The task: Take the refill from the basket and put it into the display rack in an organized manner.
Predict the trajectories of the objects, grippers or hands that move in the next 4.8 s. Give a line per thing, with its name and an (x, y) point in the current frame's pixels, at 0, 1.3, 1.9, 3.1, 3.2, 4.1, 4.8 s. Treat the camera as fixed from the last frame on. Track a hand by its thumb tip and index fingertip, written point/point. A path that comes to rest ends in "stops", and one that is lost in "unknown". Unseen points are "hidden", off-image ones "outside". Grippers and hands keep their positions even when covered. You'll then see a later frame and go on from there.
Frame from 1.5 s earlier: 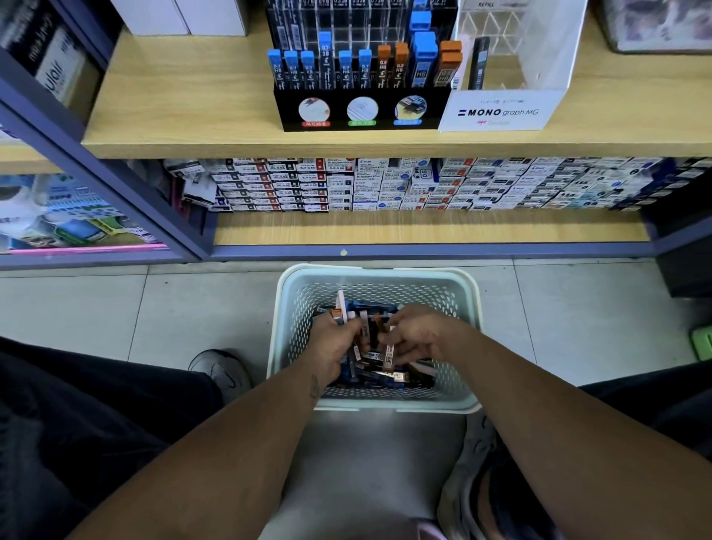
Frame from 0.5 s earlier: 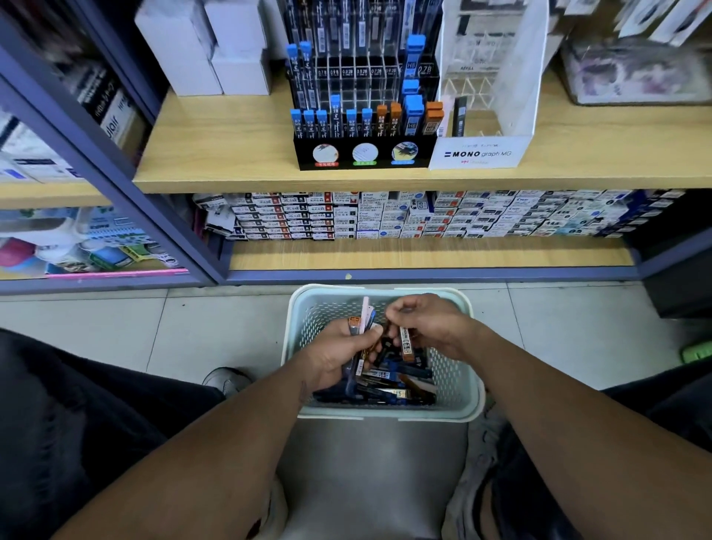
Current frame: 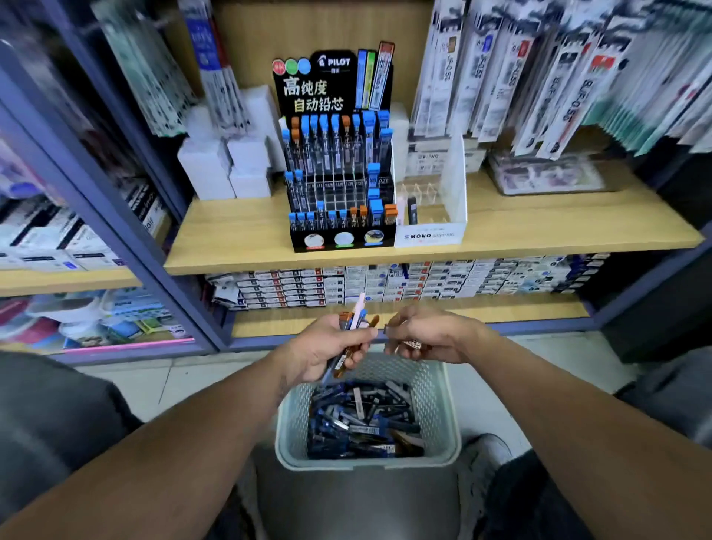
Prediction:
bunch of lead refill cases: (349, 334) (343, 151) (351, 180) (356, 163) (358, 164) (355, 153) (319, 131)
wide orange-capped lead case: (409, 344) (393, 198) hidden hidden hidden hidden hidden
pale pink lead case: (358, 311) (350, 116) (375, 144) (411, 144) (412, 152) (405, 204) hidden
left hand: (378, 337)/(372, 338) (376, 147)/(368, 151) (392, 179)/(385, 179) (389, 160)/(381, 161) (390, 163)/(378, 159) (387, 154)/(380, 155) (343, 124)/(340, 131)
right hand: (388, 336)/(386, 336) (392, 189)/(389, 178) (378, 130)/(376, 123) (425, 148)/(419, 135) (425, 142)/(420, 134) (407, 197)/(406, 194) (330, 181)/(351, 171)

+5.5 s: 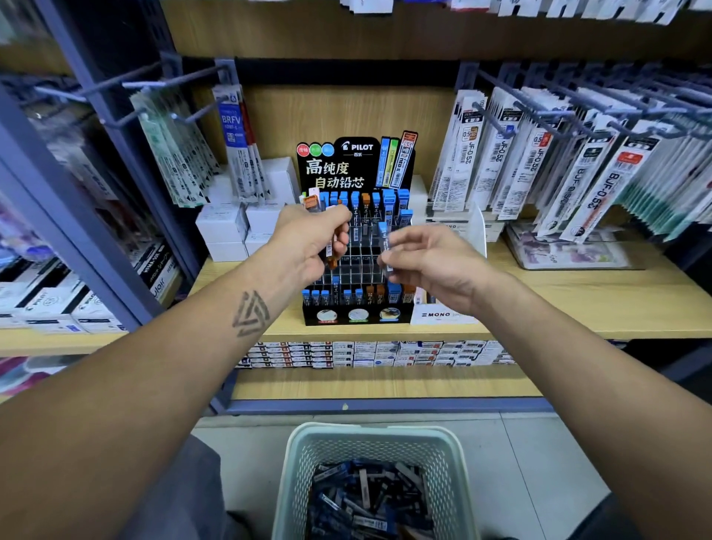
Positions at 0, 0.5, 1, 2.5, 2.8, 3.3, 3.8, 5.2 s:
bunch of lead refill cases: (323, 225) (310, 223) (280, 216) (331, 229) (328, 227) (317, 226) (321, 230) (332, 208)
slim blue-capped lead case: (385, 245) (364, 254) (339, 243) hidden hidden hidden hidden hidden
slim orange-capped lead case: hidden hidden hidden (357, 236) (365, 224) (375, 262) (368, 281) hidden
left hand: (349, 220)/(341, 221) (339, 222)/(331, 220) (310, 216)/(302, 215) (368, 224)/(368, 232) (360, 225)/(360, 225) (348, 221)/(339, 223) (354, 225)/(341, 226) (370, 222)/(354, 214)
right hand: (384, 260)/(384, 238) (369, 245)/(371, 236) (351, 220)/(349, 224) (374, 215)/(372, 208) (387, 209)/(383, 202) (386, 240)/(378, 235) (364, 273)/(359, 274) (367, 235)/(371, 234)

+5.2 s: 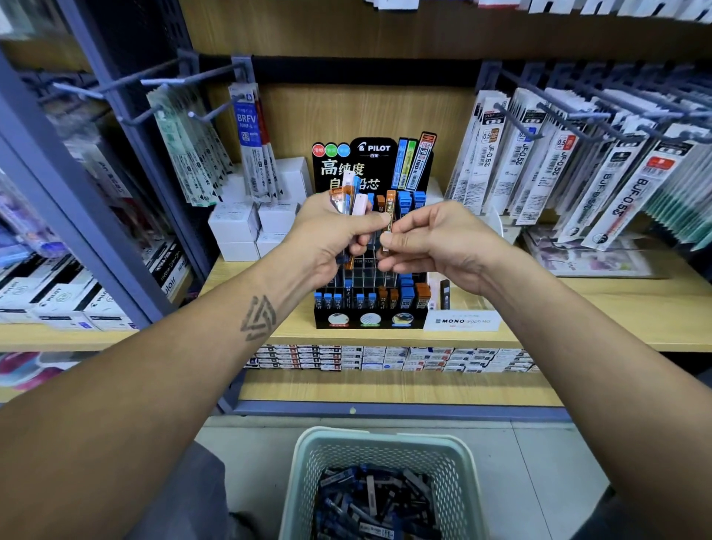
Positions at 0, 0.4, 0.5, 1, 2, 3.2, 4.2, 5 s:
bunch of lead refill cases: (348, 209) (348, 221) (332, 222) (329, 223) (342, 240) (350, 234) (417, 231) (400, 236)
slim orange-capped lead case: (389, 217) (395, 240) (391, 260) (382, 283) hidden hidden hidden hidden
white lead case: (348, 185) (348, 193) (331, 192) (331, 192) hidden (391, 232) (464, 230) (447, 237)
pale pink lead case: (359, 206) (358, 214) (345, 209) hidden hidden hidden hidden (406, 235)
left hand: (387, 225)/(371, 216) (381, 226)/(364, 219) (369, 216)/(353, 214) (366, 216)/(353, 217) (368, 215)/(362, 223) (385, 240)/(376, 242) (450, 245)/(444, 247) (428, 213)/(430, 223)
right hand: (384, 238)/(387, 237) (402, 218)/(400, 212) (398, 232)/(393, 227) (380, 266)/(376, 266) (370, 247)/(373, 242) (404, 223)/(405, 217) (480, 225)/(475, 215) (453, 232)/(450, 221)

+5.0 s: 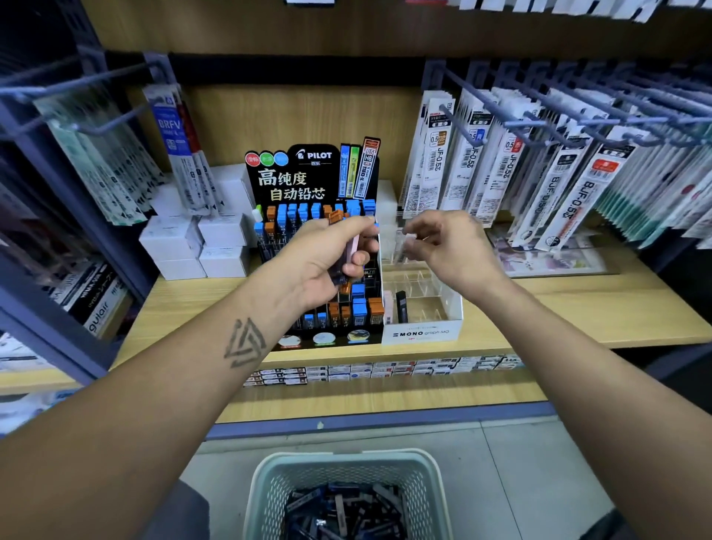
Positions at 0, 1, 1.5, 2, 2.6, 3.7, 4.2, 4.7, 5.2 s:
bunch of lead refill cases: (345, 251) (342, 274) (339, 283) (327, 274) (327, 243) (325, 255) (326, 268) (319, 275) (305, 275)
pale pink lead case: (352, 249) (351, 274) (353, 272) (355, 252) (359, 245) (383, 273) (383, 280) stops
slim blue-capped lead case: hidden hidden hidden hidden (340, 220) (340, 234) (348, 247) (347, 250) (350, 243)
left hand: (373, 225)/(377, 235) (373, 251)/(381, 259) (373, 247)/(383, 261) (360, 231)/(361, 252) (357, 245)/(347, 244) (345, 231)/(356, 244) (351, 243)/(364, 255) (351, 253)/(360, 255) (333, 251)/(334, 256)
right hand: (404, 242)/(401, 230) (368, 248)/(363, 236) (371, 271)/(359, 248) (378, 246)/(377, 243) (374, 253)/(375, 244) (389, 264)/(385, 253) (406, 268)/(392, 252) (360, 245)/(355, 227) (368, 222)/(372, 215)

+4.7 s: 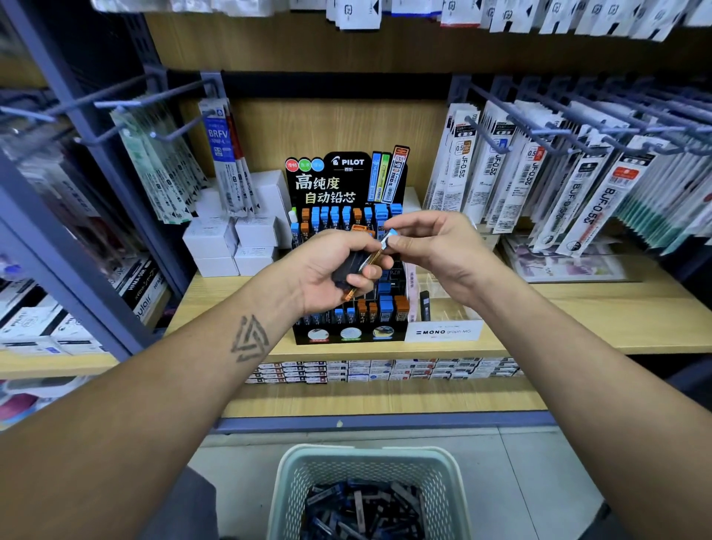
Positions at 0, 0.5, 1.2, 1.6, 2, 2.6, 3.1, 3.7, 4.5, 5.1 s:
bunch of lead refill cases: (352, 271) (339, 271) (295, 257) (288, 252) (292, 254) (290, 265) (294, 268) (327, 253) (334, 257) (330, 274)
slim blue-capped lead case: (378, 248) (382, 241) (342, 280) (324, 280) (324, 288) hidden hidden hidden hidden hidden
wide blue-capped lead case: hidden hidden hidden hidden hidden (310, 249) (327, 247) (390, 240) stops
wide orange-capped lead case: hidden hidden hidden hidden hidden hidden hidden (326, 251) (334, 254) (353, 243)
left hand: (382, 251)/(390, 253) (364, 249)/(366, 254) (322, 241)/(327, 240) (311, 238)/(319, 237) (315, 239)/(320, 240) (315, 248)/(329, 253) (328, 246)/(337, 250) (343, 231)/(358, 243) (350, 243)/(365, 249) (359, 236)/(371, 250)
right hand: (390, 244)/(385, 228) (399, 222)/(403, 216) (343, 258)/(340, 254) (327, 269)/(323, 265) (324, 285)/(319, 282) (341, 237)/(330, 226) (348, 228)/(353, 224) (394, 227)/(390, 218) (388, 244)/(377, 242) (374, 240)/(369, 223)

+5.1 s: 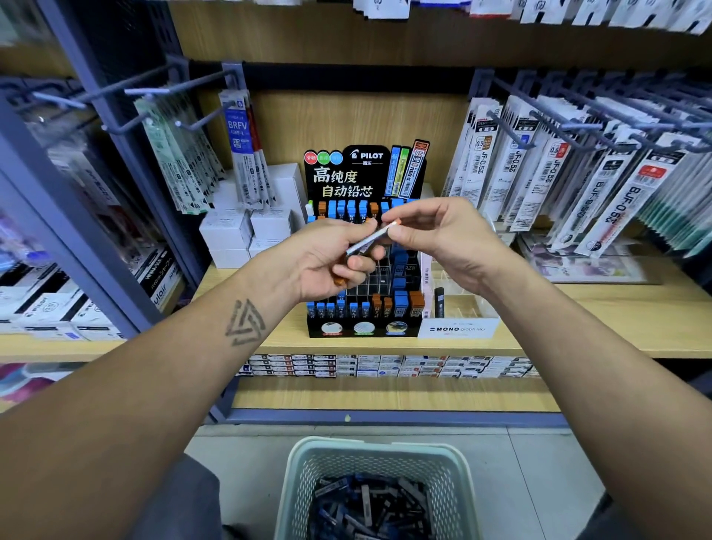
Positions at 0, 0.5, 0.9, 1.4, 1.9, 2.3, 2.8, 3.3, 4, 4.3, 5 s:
bunch of lead refill cases: (347, 267) (353, 252) (359, 254) (362, 256) (370, 264) hidden hidden hidden hidden hidden hidden
wide orange-capped lead case: (373, 237) (423, 269) (418, 284) (418, 284) (416, 294) (416, 294) (416, 294) (416, 294) hidden hidden hidden
slim orange-capped lead case: hidden hidden hidden hidden (375, 258) (393, 254) (393, 252) (386, 249) (387, 296) hidden hidden
slim orange-capped lead case: hidden hidden hidden hidden hidden (367, 271) (350, 259) (349, 262) (347, 266) (361, 262) (384, 236)
left hand: (377, 230)/(389, 244) (376, 237)/(382, 241) (378, 247)/(387, 250) (380, 248)/(390, 252) (386, 249)/(388, 257) (393, 256)/(397, 267) (360, 256)/(361, 262) (367, 270)/(368, 264) (359, 254)/(368, 250) (362, 264)/(371, 257) (374, 242)/(370, 238)
right hand: (393, 234)/(388, 217) (421, 258)/(420, 249) (416, 271)/(409, 264) (418, 272)/(411, 263) (433, 248)/(419, 245) (414, 235)/(412, 230) (411, 238)/(412, 229) (403, 240)/(398, 229) (389, 288)/(377, 287) (391, 256)/(382, 246) (399, 249)/(397, 235)

